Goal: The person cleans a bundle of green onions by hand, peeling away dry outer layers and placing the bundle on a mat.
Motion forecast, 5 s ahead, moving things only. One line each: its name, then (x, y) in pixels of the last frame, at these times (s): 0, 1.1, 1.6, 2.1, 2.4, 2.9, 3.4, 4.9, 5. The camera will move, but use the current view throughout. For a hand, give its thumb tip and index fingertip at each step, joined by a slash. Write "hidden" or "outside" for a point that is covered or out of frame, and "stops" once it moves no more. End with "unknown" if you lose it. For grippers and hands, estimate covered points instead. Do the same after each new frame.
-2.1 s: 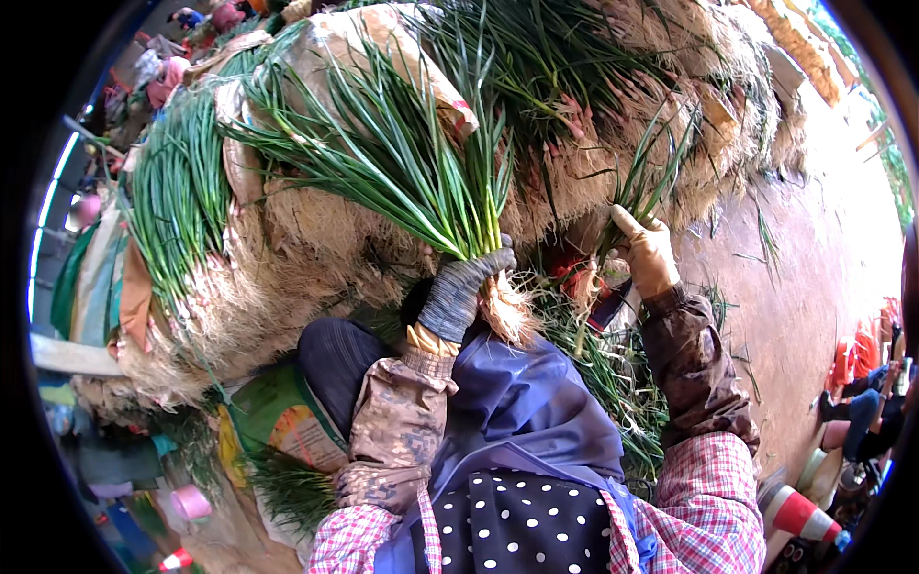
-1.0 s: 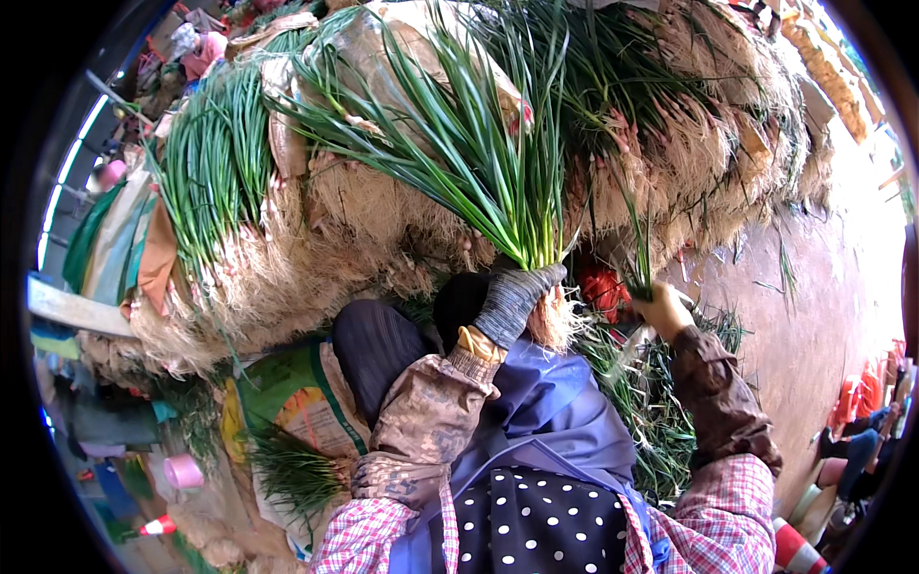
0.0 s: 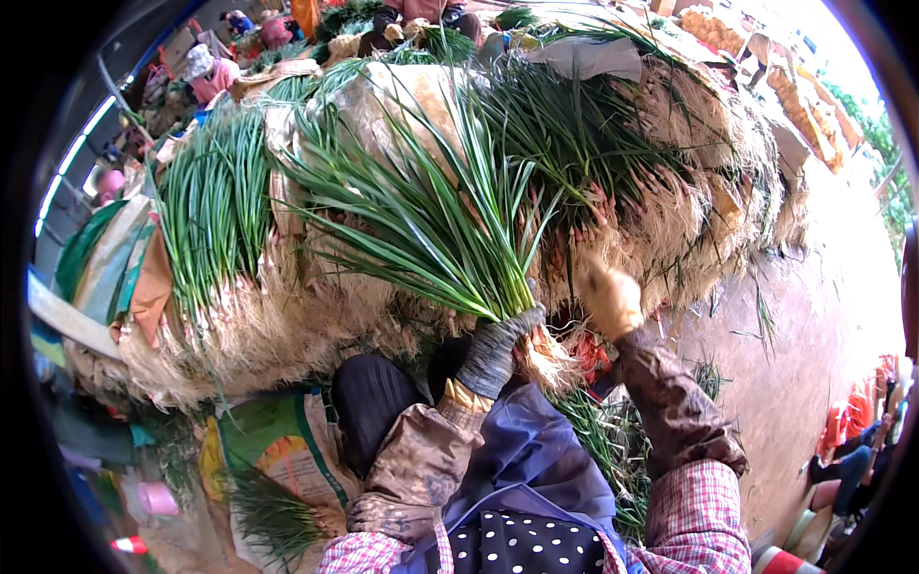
left hand: (537, 316)/(531, 292) (547, 320)/(548, 317) (538, 314)/(540, 302) (548, 317)/(554, 311) (547, 318)/(549, 318) (547, 305)/(550, 304) (545, 313)/(546, 298) (539, 315)/(546, 306) (539, 315)/(545, 305)
right hand: (581, 278)/(585, 259) (563, 286)/(553, 295) (608, 248)/(622, 238) (569, 331)/(567, 329) (542, 272)/(561, 273) (566, 283)/(558, 289) (563, 272)/(573, 278) (560, 291)/(551, 296) (550, 292)/(539, 292)

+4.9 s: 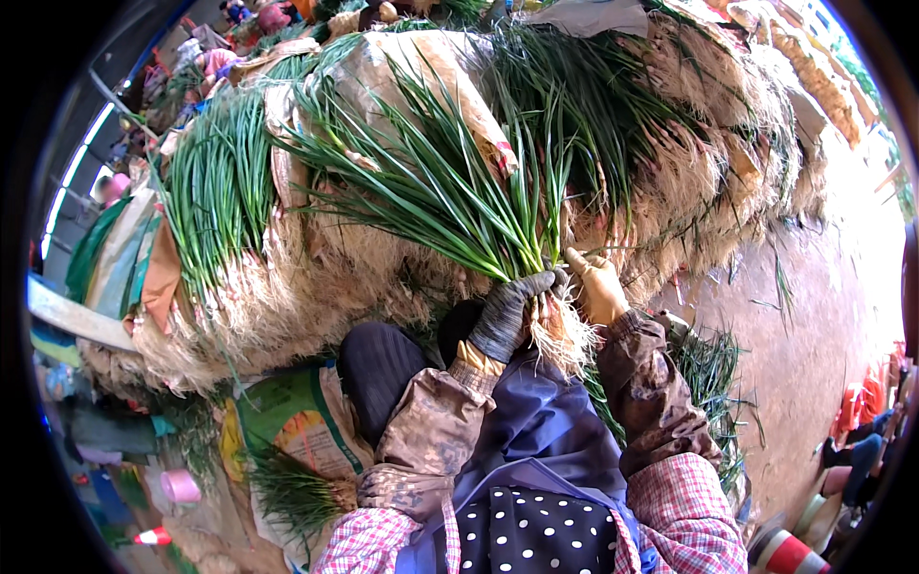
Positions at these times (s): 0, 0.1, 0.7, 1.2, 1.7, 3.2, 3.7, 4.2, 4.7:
large bundle of green onions: (481, 211) (480, 211) (488, 211) (487, 210) (488, 206) (499, 211) (497, 209) (504, 208) (507, 206)
left hand: (549, 274)/(556, 265) (548, 275)/(555, 265) (549, 284)/(554, 258) (559, 284)/(564, 266) (552, 275)/(561, 267) (566, 288)/(570, 288) (561, 284)/(564, 276) (560, 286)/(563, 269) (566, 275)/(571, 269)
right hand: (571, 251)/(562, 256) (560, 251)/(548, 251) (564, 350)/(561, 340) (589, 266)/(597, 262) (563, 237)/(554, 239) (588, 259)/(588, 251) (564, 320)/(565, 312) (603, 232)/(607, 229) (587, 249)/(582, 250)

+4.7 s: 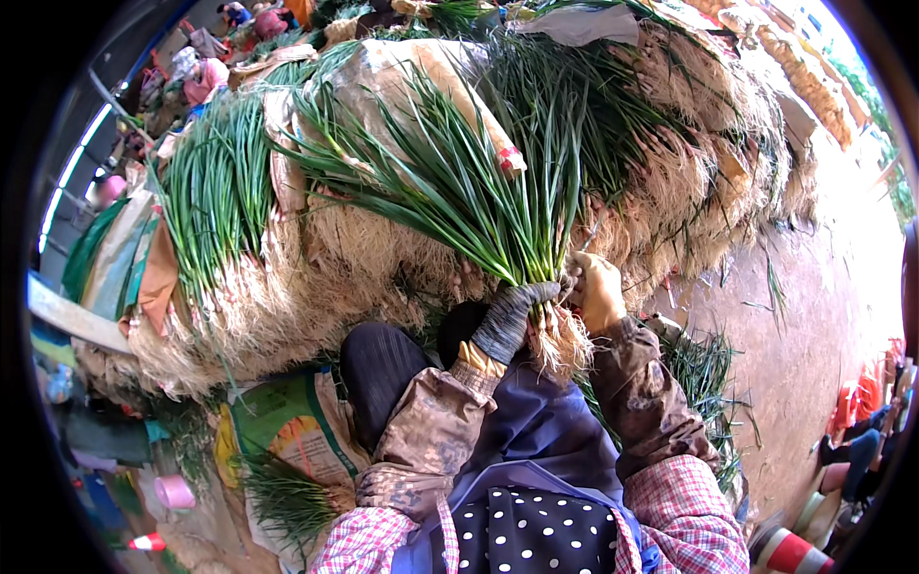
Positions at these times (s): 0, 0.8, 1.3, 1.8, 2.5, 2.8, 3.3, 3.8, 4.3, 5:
large bundle of green onions: (498, 212) (492, 215) (494, 215) (480, 216) (481, 216) (481, 215) (491, 216) (492, 216) (489, 218) (471, 215)
left hand: (557, 280)/(562, 274) (543, 288)/(548, 283) (544, 296)/(557, 289) (523, 289)/(542, 273) (539, 282)/(549, 263) (538, 282)/(547, 268) (541, 286)/(550, 290) (541, 287)/(555, 265) (541, 286)/(553, 289) (537, 284)/(547, 254)
right hand: (578, 254)/(572, 255) (563, 253)/(561, 259) (598, 271)/(596, 274) (601, 203)/(587, 193) (585, 246)/(583, 235) (559, 227)/(578, 223) (557, 249)/(560, 246) (598, 212)/(601, 211) (576, 229)/(577, 231) (593, 372)/(599, 358)

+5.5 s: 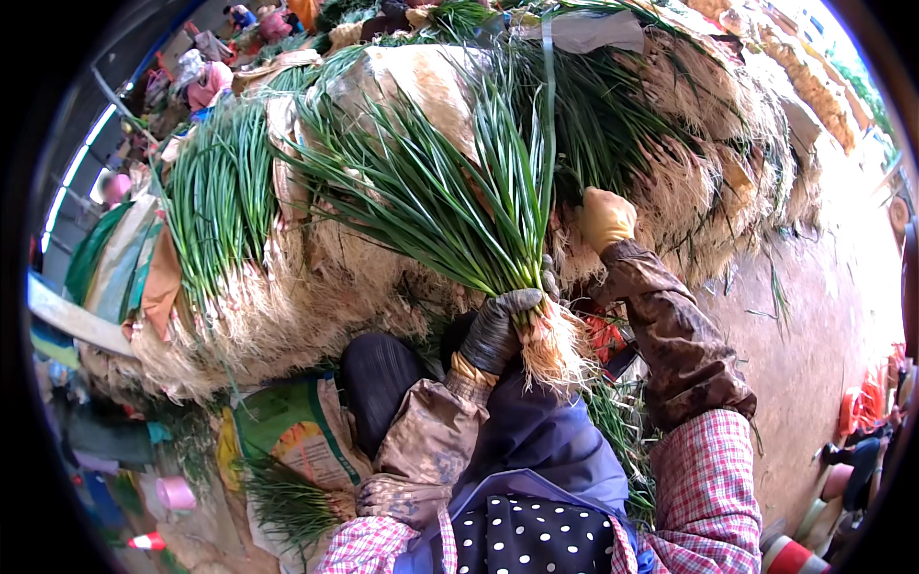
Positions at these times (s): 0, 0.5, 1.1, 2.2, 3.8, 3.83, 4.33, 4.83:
large bundle of green onions: (481, 227) (489, 226) (491, 223) (490, 221) (507, 227) stops
left hand: (536, 297)/(546, 264) (542, 300)/(551, 297) (540, 292)/(555, 284) (526, 290)/(549, 270) (547, 293)/(565, 284) stops
right hand: (579, 209)/(593, 207) (560, 254)/(559, 257) (592, 341)/(602, 342) (570, 304)/(568, 301) (582, 306)/(577, 298) (581, 295)/(572, 292) (573, 250)/(564, 255) (578, 287)/(580, 275)

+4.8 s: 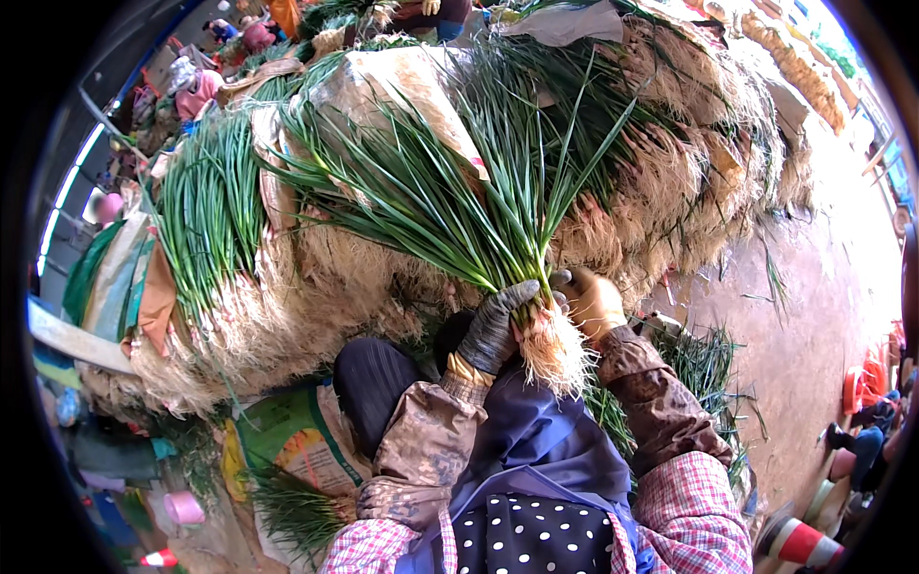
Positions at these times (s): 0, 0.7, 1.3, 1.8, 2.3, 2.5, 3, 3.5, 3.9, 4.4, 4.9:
large bundle of green onions: (491, 222) (496, 224) (502, 229) (502, 229) (509, 231) (504, 231) (503, 232) (493, 228) (499, 224) (507, 230) (501, 237)
left hand: (532, 288)/(556, 280) (538, 290)/(554, 275) (543, 296)/(554, 282) (538, 294)/(556, 290) (531, 298)/(550, 294) (534, 296)/(553, 291) (536, 299)/(556, 271) (531, 304)/(553, 271) (531, 302)/(553, 274) (554, 308)/(568, 316) (548, 311)/(564, 309)
right hand: (571, 280)/(572, 268) (577, 285)/(574, 284) (580, 255)/(578, 258) (573, 254)/(562, 254) (538, 280)/(535, 287) (575, 300)/(589, 289) (605, 269)/(612, 265) (612, 253)/(622, 247) (614, 250)/(616, 250) (587, 279)/(593, 286) (579, 252)/(571, 253)

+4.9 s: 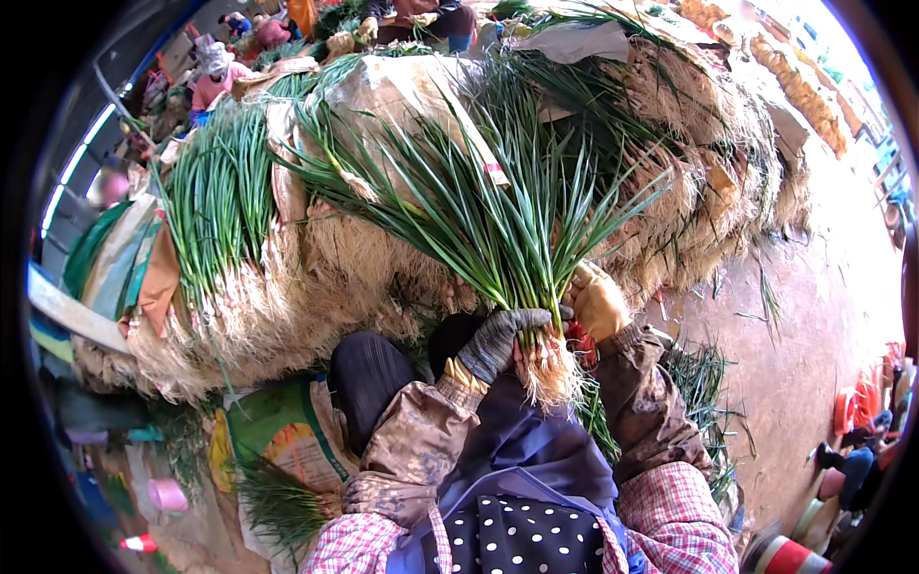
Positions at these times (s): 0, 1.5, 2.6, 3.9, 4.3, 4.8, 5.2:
large bundle of green onions: (503, 241) (252, 383) (287, 516) (281, 499) stops
small handful of green onions: hidden hidden hidden (539, 176) (545, 151) hidden hidden
left hand: (543, 316)/(559, 316) (374, 398)/(385, 358) (327, 501)/(330, 497) (426, 288)/(416, 261) (523, 262)/(520, 237) (519, 277)/(518, 261) (521, 280)/(520, 265)
right hand: (576, 262)/(568, 263) (484, 404)/(489, 388) (444, 391)/(439, 381) (522, 252)/(562, 210) (571, 181)/(560, 169) (639, 234)/(640, 224) (565, 333)/(583, 295)

